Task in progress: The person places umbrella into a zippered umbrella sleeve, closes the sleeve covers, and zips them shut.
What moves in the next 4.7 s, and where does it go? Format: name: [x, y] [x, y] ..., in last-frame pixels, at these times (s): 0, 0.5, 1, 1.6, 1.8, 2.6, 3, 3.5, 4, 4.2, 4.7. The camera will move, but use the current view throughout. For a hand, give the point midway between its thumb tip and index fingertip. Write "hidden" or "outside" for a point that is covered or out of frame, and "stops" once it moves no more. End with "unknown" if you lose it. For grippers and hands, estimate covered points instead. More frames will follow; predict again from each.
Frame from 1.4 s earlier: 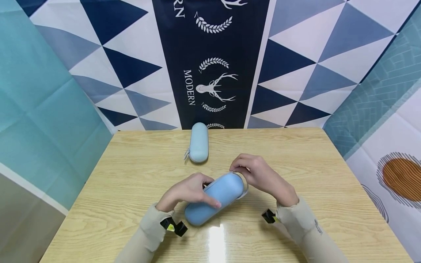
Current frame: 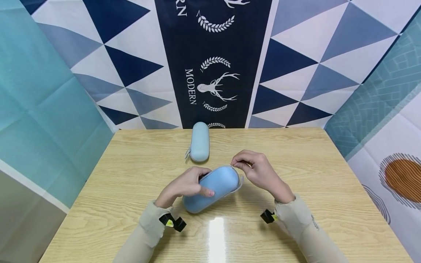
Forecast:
blue zippered umbrella case: [212, 190] [210, 187] [209, 185] [209, 184] [208, 183] [208, 180] [207, 184] [212, 189] [222, 188] [230, 185] [240, 177]
left hand: [223, 185] [221, 183] [219, 180] [220, 178] [219, 177] [218, 174] [220, 179] [225, 182] [205, 186] [212, 179] [231, 163]
right hand: [240, 165] [241, 163] [241, 163] [244, 163] [244, 164] [243, 170] [243, 162] [233, 177] [244, 180] [251, 180] [256, 182]

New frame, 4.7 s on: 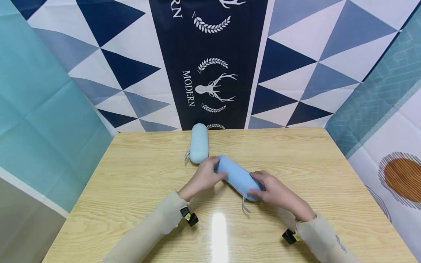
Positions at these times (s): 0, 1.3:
blue zippered umbrella case: [239, 178] [228, 152]
left hand: [230, 164] [232, 144]
right hand: [256, 183] [239, 159]

